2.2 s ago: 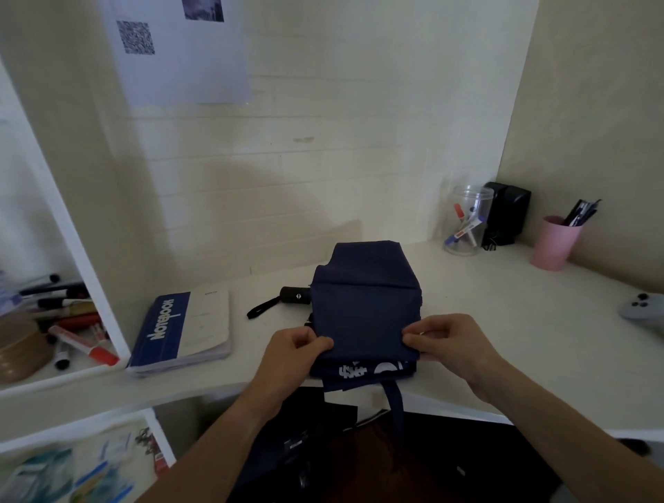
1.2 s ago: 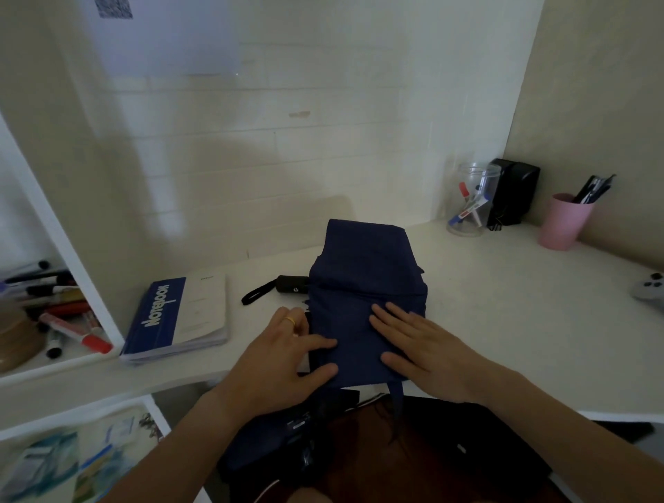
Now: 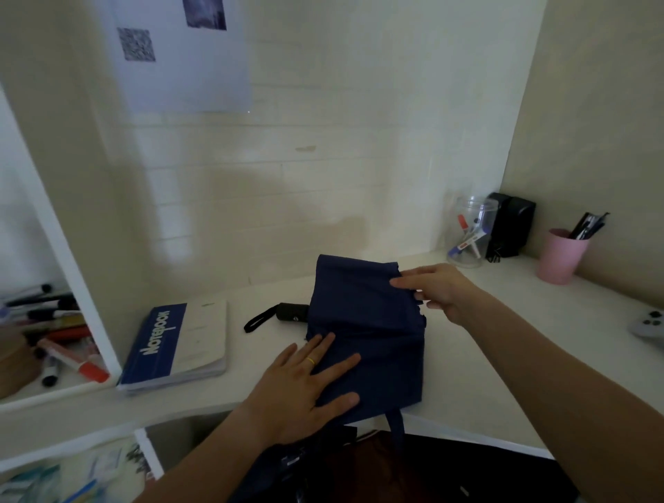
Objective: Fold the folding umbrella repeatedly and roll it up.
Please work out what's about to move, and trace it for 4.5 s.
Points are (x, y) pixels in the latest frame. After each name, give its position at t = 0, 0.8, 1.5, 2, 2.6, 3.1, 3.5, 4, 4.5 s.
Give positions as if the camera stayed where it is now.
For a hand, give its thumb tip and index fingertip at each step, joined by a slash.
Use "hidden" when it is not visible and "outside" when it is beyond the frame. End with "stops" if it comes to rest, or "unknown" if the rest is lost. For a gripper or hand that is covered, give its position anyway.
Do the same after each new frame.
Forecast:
left hand: (354, 397)/(361, 352) (335, 396)/(328, 357) (330, 382)/(310, 392) (331, 392)/(325, 353) (330, 394)/(324, 350) (349, 391)/(356, 344) (349, 392)/(363, 352) stops
right hand: (391, 285)/(398, 282) (403, 361)/(395, 366) (406, 378)/(401, 367) (408, 391)/(404, 364) (383, 389)/(375, 344) (379, 383)/(371, 341) (392, 283)/(403, 298) (404, 282)/(410, 282) (388, 329)/(390, 290)

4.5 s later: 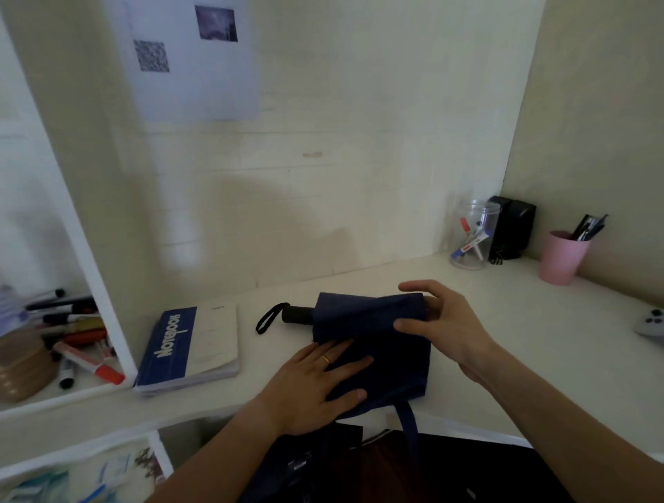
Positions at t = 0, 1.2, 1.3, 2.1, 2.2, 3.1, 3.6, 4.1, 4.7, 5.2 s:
navy blue folding umbrella: (369, 334) (375, 347) (373, 348) (375, 349) (375, 349) (374, 352) (376, 353) (372, 352) (380, 349) (381, 350)
left hand: (362, 390)/(370, 352) (343, 356)/(325, 384) (333, 353)/(310, 384) (329, 357)/(309, 384) (327, 363)/(307, 387) (340, 416)/(377, 364) (371, 346)/(364, 349) (377, 398)/(394, 365) (383, 399)/(393, 363) (390, 393)/(400, 365)
right hand: (399, 329)/(400, 291) (416, 378)/(409, 351) (420, 380)/(415, 363) (433, 392)/(426, 373) (430, 402)/(424, 388) (406, 358)/(387, 342) (416, 403)/(392, 373) (394, 329)/(391, 317) (408, 345)/(401, 323) (412, 353)/(403, 334)

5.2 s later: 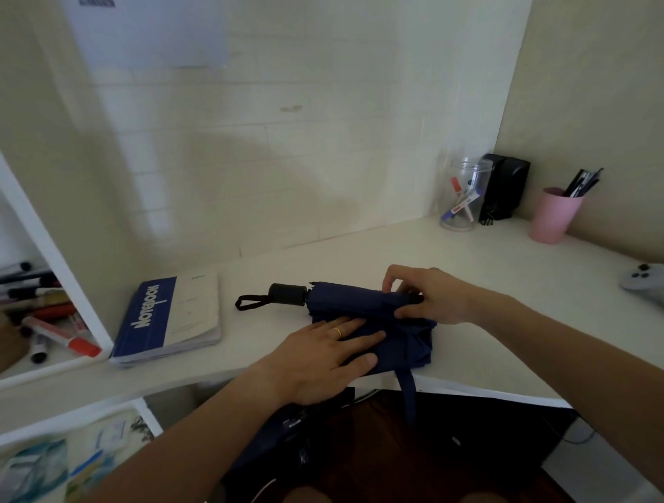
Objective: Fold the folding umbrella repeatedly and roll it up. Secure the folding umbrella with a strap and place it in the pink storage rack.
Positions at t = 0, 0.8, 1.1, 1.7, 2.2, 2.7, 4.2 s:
navy blue folding umbrella: (364, 313) (371, 321) (372, 322) (369, 323) (367, 326) (371, 329) (399, 346)
left hand: (373, 354)/(383, 327) (355, 317)/(359, 282) (354, 314)/(358, 281) (355, 318)/(361, 280) (352, 322)/(356, 295) (359, 334)/(359, 310) (406, 358)/(395, 339)
right hand: (396, 315)/(387, 296) (419, 324)/(433, 319) (431, 362)/(430, 353) (396, 314)/(390, 291) (397, 323)/(395, 299) (417, 336)/(412, 313) (451, 345)/(446, 338)

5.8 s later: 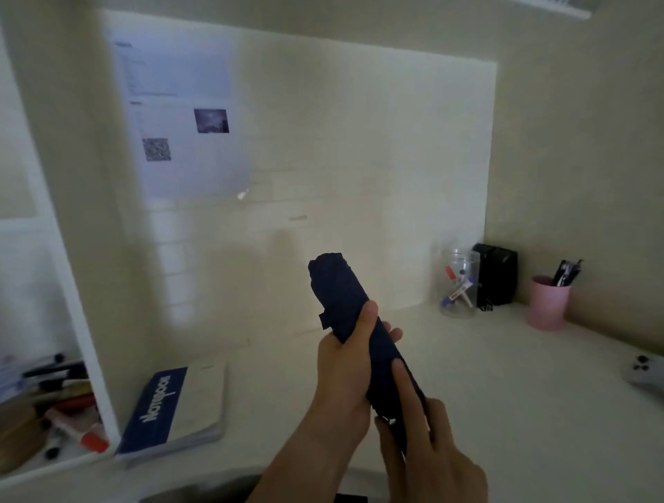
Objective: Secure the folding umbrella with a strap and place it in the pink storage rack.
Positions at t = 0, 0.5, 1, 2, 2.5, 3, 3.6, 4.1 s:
navy blue folding umbrella: (365, 342) (356, 337) (345, 367) (360, 359) (428, 459) outside outside outside
left hand: (379, 311)/(381, 323) (395, 304)/(383, 320) (324, 260)/(322, 283) (422, 353)/(394, 370) (369, 375)/(345, 341) outside outside outside
right hand: (369, 427)/(387, 364) (375, 426)/(389, 365) (424, 428)/(404, 402) (379, 440)/(420, 396) (517, 494)/outside outside outside outside

